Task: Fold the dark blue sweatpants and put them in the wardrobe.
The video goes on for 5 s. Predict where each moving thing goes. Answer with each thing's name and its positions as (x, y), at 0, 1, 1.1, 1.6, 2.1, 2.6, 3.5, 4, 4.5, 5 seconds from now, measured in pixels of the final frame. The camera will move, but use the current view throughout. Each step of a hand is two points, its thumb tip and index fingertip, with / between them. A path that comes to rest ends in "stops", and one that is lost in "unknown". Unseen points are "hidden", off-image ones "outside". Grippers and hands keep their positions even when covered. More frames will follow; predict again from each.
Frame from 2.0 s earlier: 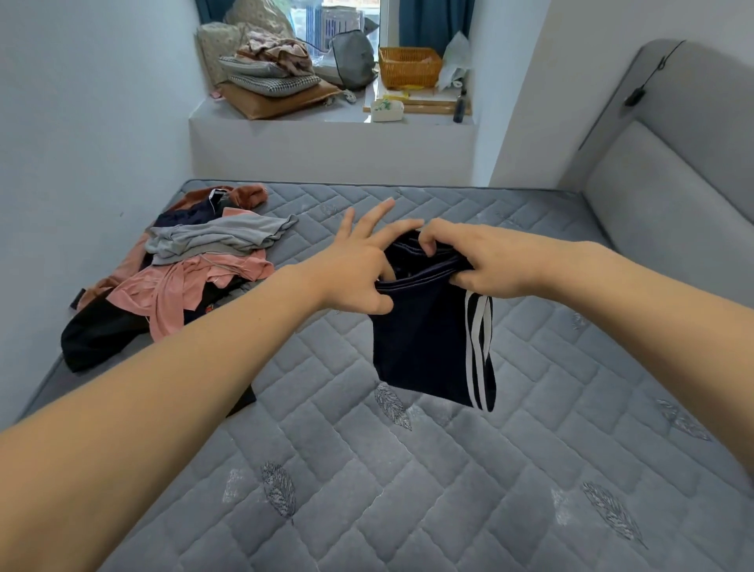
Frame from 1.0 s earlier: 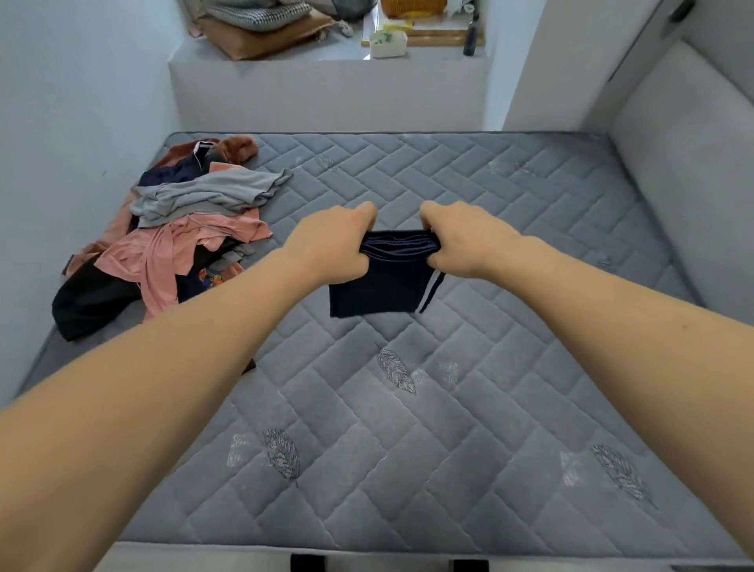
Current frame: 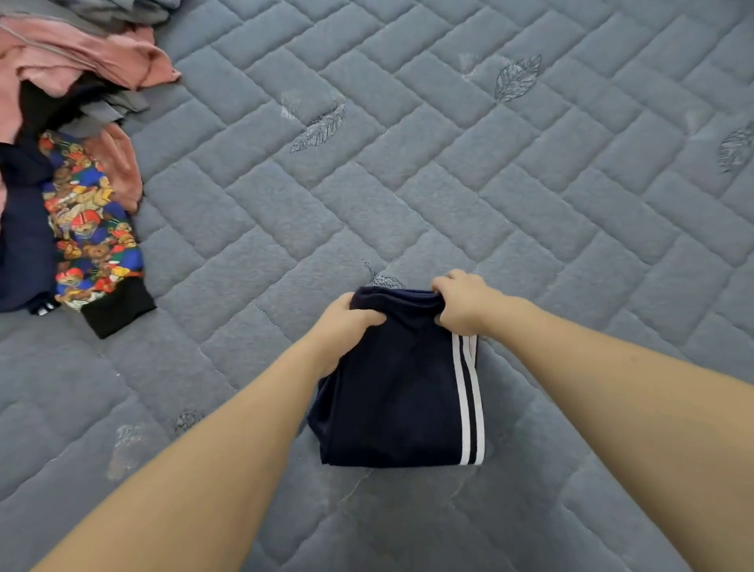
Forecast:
dark blue sweatpants with white stripes: (398, 380) (398, 382) (397, 383) (396, 381) (393, 378) (395, 374) outside hidden hidden hidden
left hand: (382, 315)/(381, 309) (326, 303)/(322, 288) (340, 308)/(321, 305) (336, 309)/(337, 316) (318, 286)/(316, 288) (371, 299)/(353, 307) outside/(732, 274) unknown
right hand: (443, 312)/(434, 296) (450, 326)/(431, 318) (448, 322)/(433, 320) (445, 315)/(439, 315) (441, 314)/(434, 312) (425, 310)/(450, 316) outside unknown

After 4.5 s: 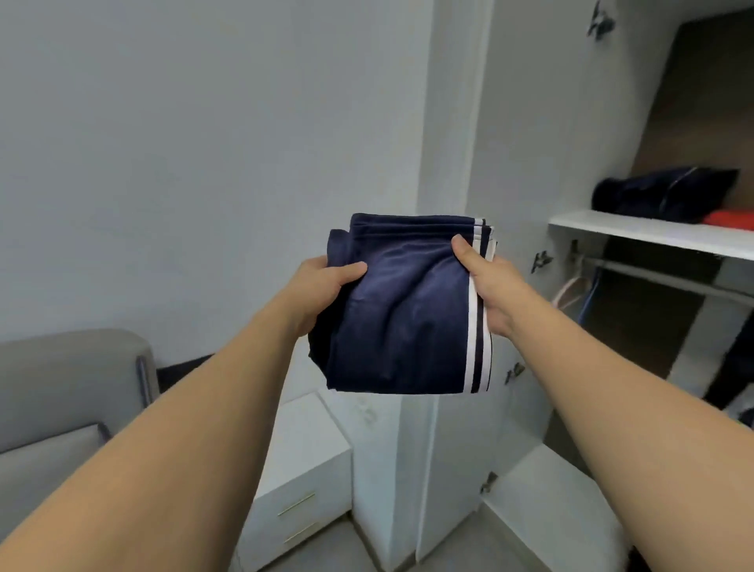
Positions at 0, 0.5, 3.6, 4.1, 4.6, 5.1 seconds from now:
dark blue sweatpants with white stripes: (404, 307) (614, 241) (630, 204) (635, 208) (633, 212) (641, 208)
left hand: (367, 265)/(367, 266) (598, 176)/(601, 175) (611, 199)/(601, 215) (634, 207)/(631, 207) (631, 213)/(627, 210) (639, 199)/(632, 198)
right hand: (450, 237)/(453, 255) (708, 185)/(678, 200) (675, 223)/(678, 229) (668, 219)/(678, 216) (669, 220)/(679, 215) (686, 211)/(691, 213)

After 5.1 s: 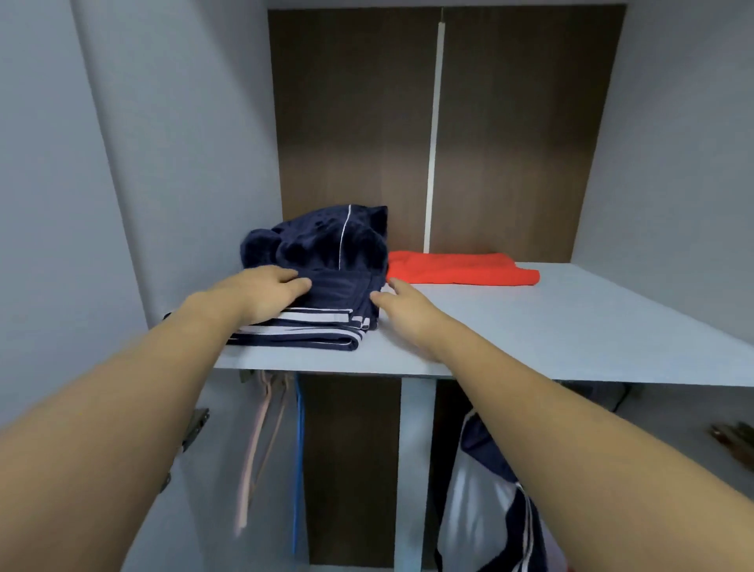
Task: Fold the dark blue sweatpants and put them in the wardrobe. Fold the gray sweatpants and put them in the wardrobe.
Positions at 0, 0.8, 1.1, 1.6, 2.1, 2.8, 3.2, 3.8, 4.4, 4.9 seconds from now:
dark blue sweatpants with white stripes: (316, 307) (367, 390) hidden hidden hidden hidden hidden hidden hidden hidden

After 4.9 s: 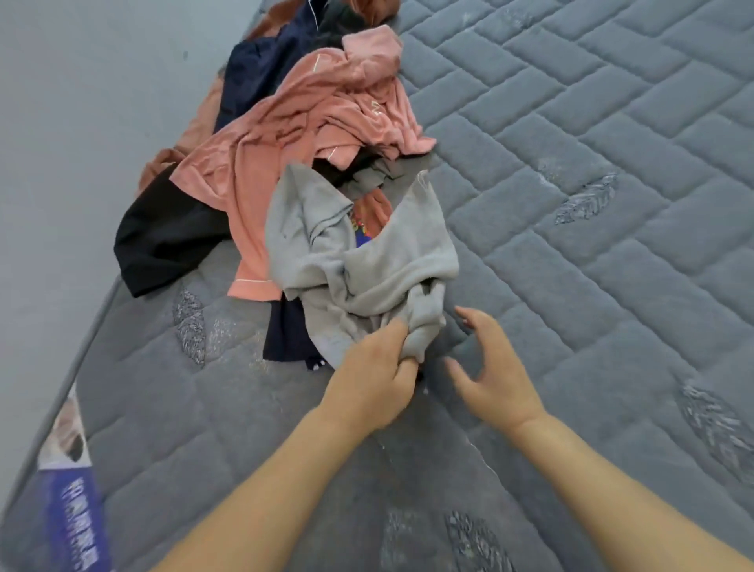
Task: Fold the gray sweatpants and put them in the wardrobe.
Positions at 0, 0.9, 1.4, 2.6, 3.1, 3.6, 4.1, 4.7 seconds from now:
gray sweatpants: (359, 269) hidden hidden hidden hidden hidden (556, 512) (503, 482)

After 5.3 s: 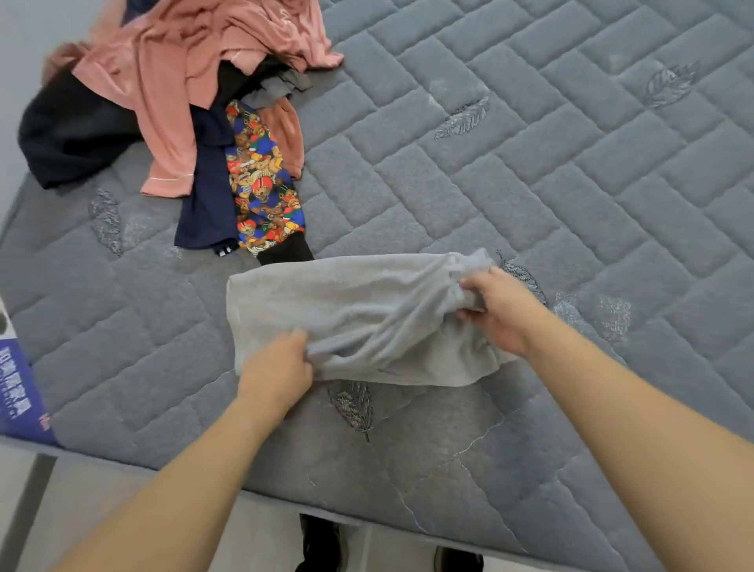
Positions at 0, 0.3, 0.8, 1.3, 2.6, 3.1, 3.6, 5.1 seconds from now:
gray sweatpants: (365, 318) (369, 305) (377, 321) (383, 350) (378, 356) (383, 360) (385, 359) (422, 320)
left hand: (301, 358)/(297, 353) (269, 314)/(276, 305) (295, 347)/(293, 352) (266, 417)/(246, 418) (296, 436)/(297, 437) (307, 449)/(298, 501) (292, 408)/(292, 408) (367, 228)/(365, 232)
right hand: (458, 285)/(456, 275) (489, 288)/(481, 274) (476, 322)/(509, 347) (480, 338)/(486, 367) (360, 411)/(367, 408) (364, 396)/(363, 403) (355, 426)/(356, 420) (474, 353)/(473, 351)

